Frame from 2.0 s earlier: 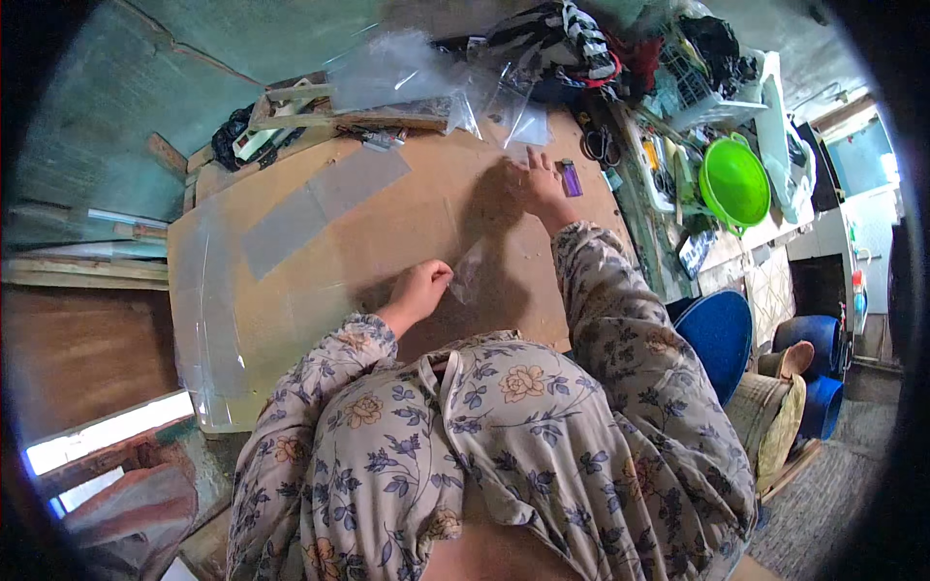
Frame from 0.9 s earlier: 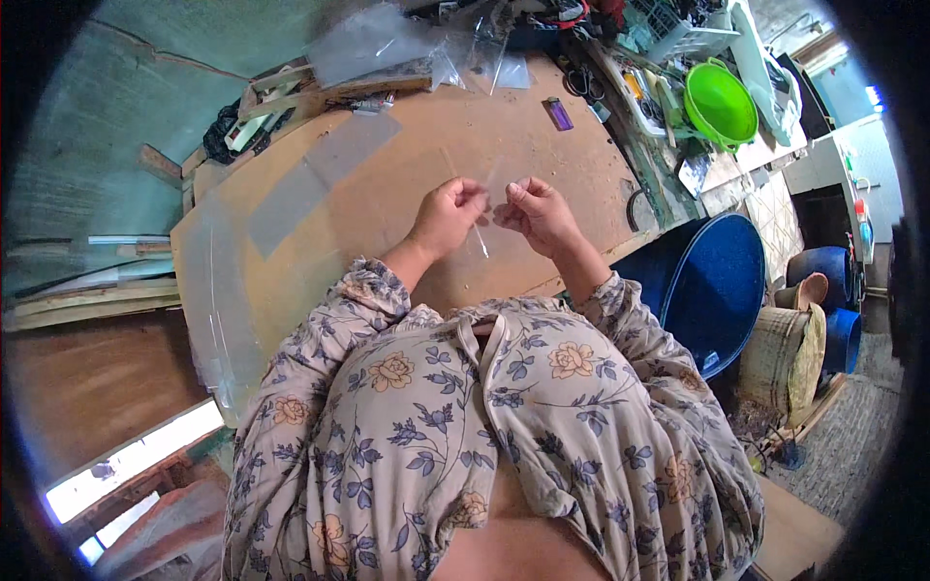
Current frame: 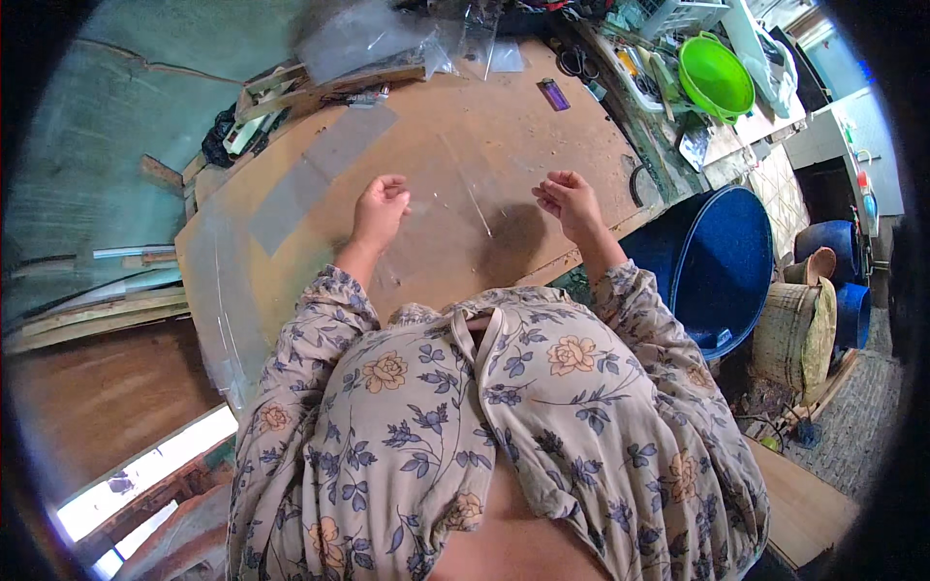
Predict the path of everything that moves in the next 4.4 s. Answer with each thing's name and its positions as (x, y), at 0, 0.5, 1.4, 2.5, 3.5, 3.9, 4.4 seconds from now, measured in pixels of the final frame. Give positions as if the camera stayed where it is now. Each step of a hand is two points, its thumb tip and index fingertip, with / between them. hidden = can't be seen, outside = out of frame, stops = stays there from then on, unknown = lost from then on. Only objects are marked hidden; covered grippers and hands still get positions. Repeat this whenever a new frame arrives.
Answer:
clear plastic sheet: (468, 211) (442, 220) (472, 213) (482, 211) stops
left hand: (406, 192)/(405, 181) (348, 254)/(351, 242) (472, 196)/(468, 169) (467, 203)/(463, 165) (480, 192)/(477, 161) stops
right hand: (544, 181)/(547, 175) (499, 199)/(503, 196) (530, 202)/(512, 183) (522, 189)/(517, 167) (519, 192)/(513, 170) (519, 191)/(513, 169) (572, 177)/(585, 159)

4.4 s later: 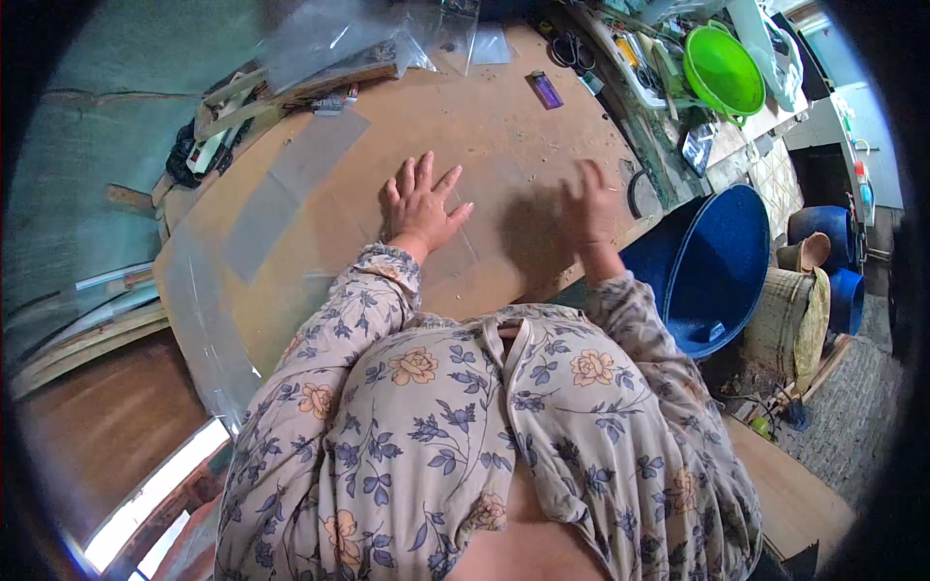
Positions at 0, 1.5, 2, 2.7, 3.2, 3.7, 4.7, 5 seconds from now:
curved black stick: (632, 192) (485, 189) (493, 176) (455, 172) (586, 178) (581, 166) (604, 157) (601, 158)
clear plastic sheet: (472, 225) (472, 225) (472, 225) (472, 225) (472, 225) (472, 225) (401, 266) (409, 252)
left hand: (463, 204)/(455, 167) (464, 204)/(456, 166) (465, 204)/(456, 166) (455, 203)/(455, 167) (319, 247)/(308, 226) (325, 281)/(321, 275) (331, 308)/(332, 308) (387, 289)/(371, 265)
right hand: (563, 183)/(577, 163) (505, 198)/(507, 197) (518, 190)/(518, 191) (478, 184)/(476, 175) (592, 194)/(583, 196) (582, 187)/(576, 190) (606, 177)/(601, 179) (604, 179)/(597, 180)

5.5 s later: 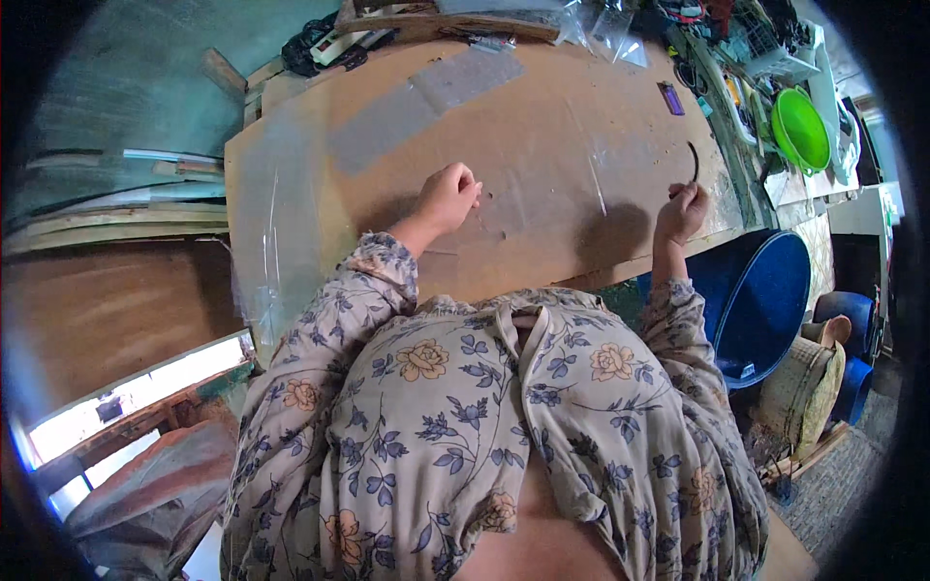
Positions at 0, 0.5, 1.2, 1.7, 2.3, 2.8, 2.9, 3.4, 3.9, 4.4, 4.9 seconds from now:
curved black stick: (695, 161) (565, 116) (530, 93) (443, 81) (526, 155) (529, 162) stops
clear plastic sheet: (520, 196) (515, 208) (489, 187) (462, 202) (478, 203) stops
left hand: (483, 191)/(473, 189) (497, 200)/(488, 197) (437, 175)/(436, 177) (401, 177)/(401, 172) (365, 225)/(384, 203) (381, 199)/(379, 192) (387, 192)/(386, 186) (395, 201)/(402, 196) (404, 199)/(406, 179) stops
right hand: (691, 184)/(685, 182) (562, 154)/(559, 143) (505, 154)/(521, 119) (450, 153)/(442, 114) (532, 205)/(526, 178) (534, 203)/(528, 184) (537, 203)/(529, 186) (544, 201)/(540, 190) (541, 200)/(537, 189) (541, 201)/(542, 182) (541, 201)/(544, 181)

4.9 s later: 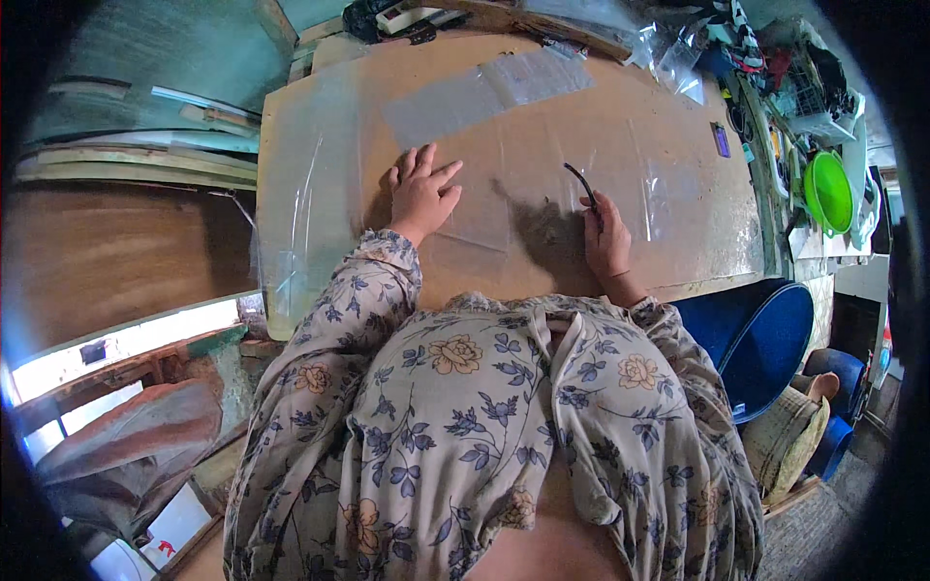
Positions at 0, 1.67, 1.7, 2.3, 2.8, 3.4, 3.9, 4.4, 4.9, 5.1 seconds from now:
curved black stick: (581, 179) (483, 177) (483, 177) (484, 180) (633, 151) (778, 260) (742, 231) (749, 243) stops
clear plastic sheet: (526, 203) (526, 203) (526, 203) (526, 203) (526, 203) (526, 203) (526, 203) (526, 203) (558, 202) (584, 192)
right hand: (590, 213)/(596, 194) (508, 188)/(503, 179) (508, 188)/(503, 179) (509, 189)/(505, 181) (632, 182)/(636, 173) (767, 268)/(767, 270) (736, 242)/(739, 246) (678, 218)/(687, 198) (642, 215)/(641, 203) (655, 171)/(655, 164)

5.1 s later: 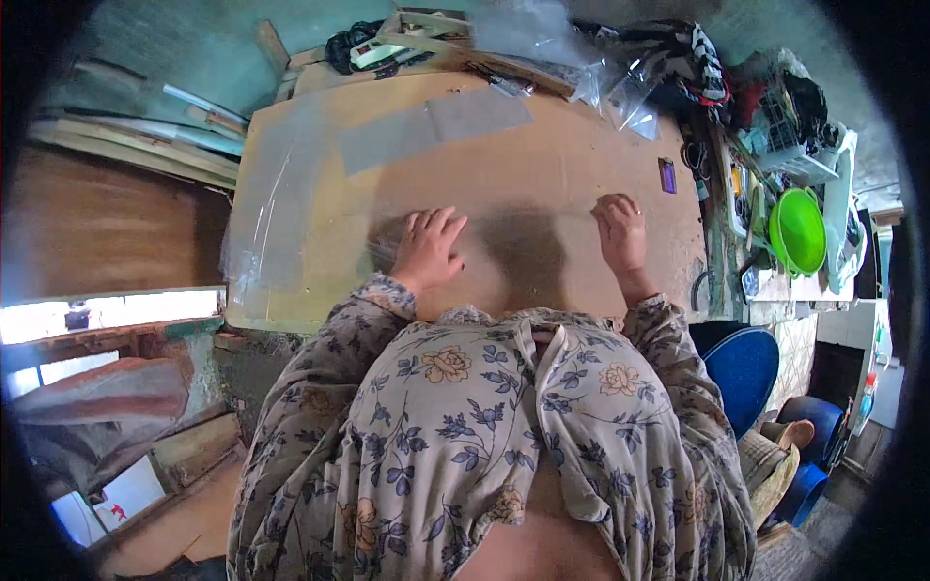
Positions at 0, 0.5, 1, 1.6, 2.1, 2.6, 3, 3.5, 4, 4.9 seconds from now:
clear plastic sheet: (523, 232) (470, 146) (243, 164) (276, 206) stops
stack of translucent plastic strips: (434, 125) (434, 125) (434, 125) (434, 125) (434, 133) (465, 110) (483, 117) (512, 113) (472, 197) (482, 149)
left hand: (462, 256)/(461, 222) (380, 171)/(382, 165) (180, 208)/(180, 195) (285, 271)/(264, 246) (234, 300)/(204, 256) (275, 323)/(242, 275) (291, 322)/(257, 271) (319, 330)/(286, 275) (419, 235)/(386, 196) (454, 135)/(445, 129)
right hand: (598, 215)/(599, 208) (583, 92)/(578, 91) (319, 68)/(316, 64) (395, 182)/(387, 154) (400, 173)/(404, 166) (464, 131)/(465, 133) (498, 121)/(494, 119) (517, 95)/(526, 101) (449, 211)/(462, 205) (519, 163)/(562, 113)

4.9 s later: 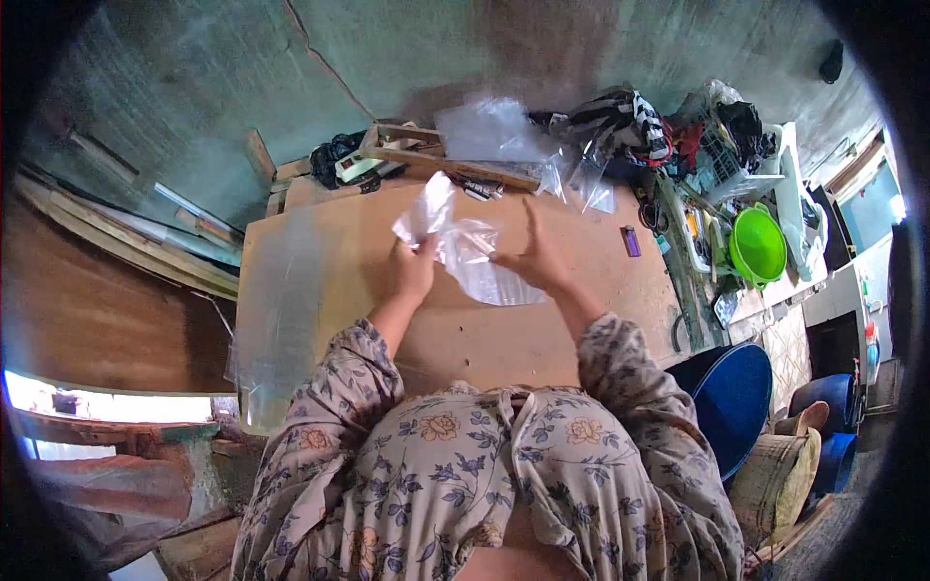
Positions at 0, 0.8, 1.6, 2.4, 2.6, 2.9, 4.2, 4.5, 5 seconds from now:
stack of translucent plastic strips: (462, 247) (402, 223) (392, 230) stops
clear plastic strip: hidden (600, 197) (525, 231) (485, 290) (485, 286) (483, 294) (463, 279) (458, 277) (461, 300)
left hand: (436, 236)/(427, 232) (343, 234)/(346, 247) (461, 257)/(462, 262) (383, 268)/(382, 268) (376, 265)/(377, 266) (382, 275)/(377, 268) (419, 271)/(421, 274) (426, 270)/(428, 272) (392, 258)/(393, 264)
right hand: (494, 254)/(525, 203) (653, 203)/(656, 212) (579, 231)/(590, 233) (573, 261)/(579, 259) (569, 266)/(576, 268) (567, 262)/(576, 268) (538, 268)/(544, 267) (517, 280)/(517, 255) (524, 339)/(518, 331)

